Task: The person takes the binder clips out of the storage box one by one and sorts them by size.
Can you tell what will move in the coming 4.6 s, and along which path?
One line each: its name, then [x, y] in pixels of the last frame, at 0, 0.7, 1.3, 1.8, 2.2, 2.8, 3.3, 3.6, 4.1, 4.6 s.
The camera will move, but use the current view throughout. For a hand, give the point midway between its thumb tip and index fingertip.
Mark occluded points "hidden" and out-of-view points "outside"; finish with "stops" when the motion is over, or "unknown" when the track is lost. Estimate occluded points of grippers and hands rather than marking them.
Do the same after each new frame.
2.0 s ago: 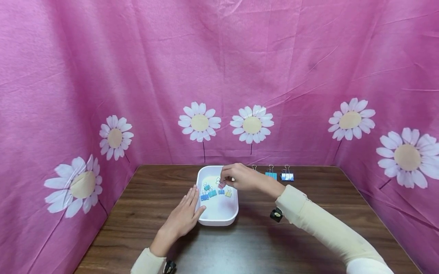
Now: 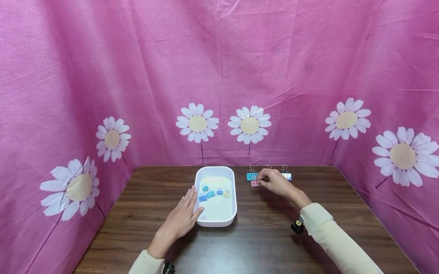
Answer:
right hand: [263, 184] [262, 186] [261, 186] [262, 184] [252, 175] [222, 179] [208, 190] [206, 196] [210, 201] [205, 198]

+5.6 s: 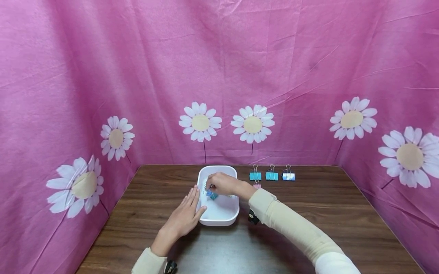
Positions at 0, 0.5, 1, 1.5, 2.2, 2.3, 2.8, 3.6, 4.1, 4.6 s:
medium blue binder clip: [210, 193] [211, 189] [218, 184] [226, 180] [239, 178] [241, 177] [253, 178] [267, 182] [272, 183] [273, 185]
right hand: [211, 192] [216, 189] [223, 184] [232, 180] [246, 177] [249, 177] [261, 178] [276, 181] [282, 183] [283, 186]

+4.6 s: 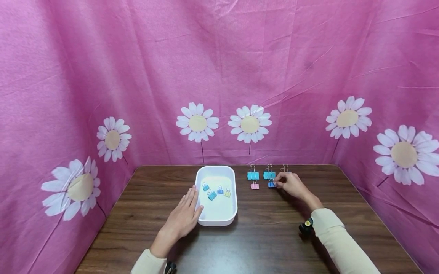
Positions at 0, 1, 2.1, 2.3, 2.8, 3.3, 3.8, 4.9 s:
right hand: [281, 185] [278, 186] [243, 173] [234, 174] [217, 184] [216, 196] [220, 203] [219, 191]

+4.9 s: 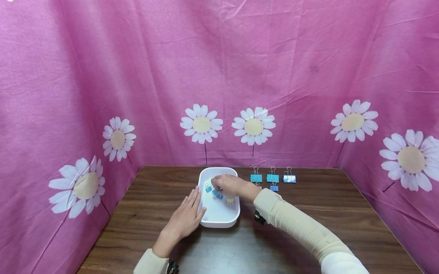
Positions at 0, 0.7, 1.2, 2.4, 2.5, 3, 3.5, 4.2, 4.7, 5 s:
medium teal binder clip: [215, 193] [220, 191] [227, 185] [258, 178] [259, 178] [274, 180] [284, 185] [290, 189] stops
right hand: [222, 192] [223, 189] [232, 185] [265, 177] [268, 177] [282, 179] [294, 185] [299, 189] stops

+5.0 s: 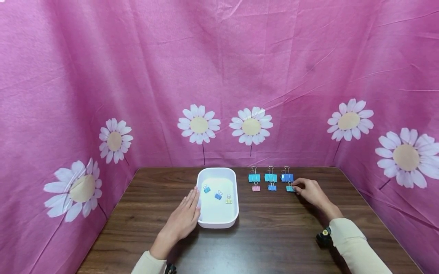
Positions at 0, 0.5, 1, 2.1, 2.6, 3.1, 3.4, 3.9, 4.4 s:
right hand: [299, 188] [298, 188] [300, 188] [262, 177] [234, 177] [217, 179] [211, 182] [207, 188] [212, 193]

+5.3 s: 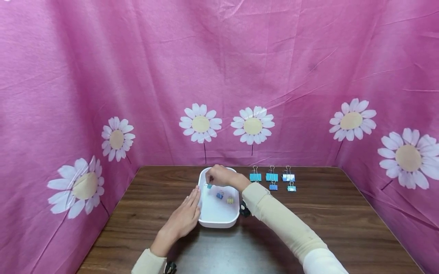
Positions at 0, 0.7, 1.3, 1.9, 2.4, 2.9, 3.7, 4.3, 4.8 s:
small teal binder clip: [209, 186] [221, 182] [233, 183] [246, 189] [254, 195] [259, 199] stops
right hand: [212, 185] [226, 182] [239, 183] [252, 189] [261, 196] [267, 200] [266, 202] [258, 187] [237, 184]

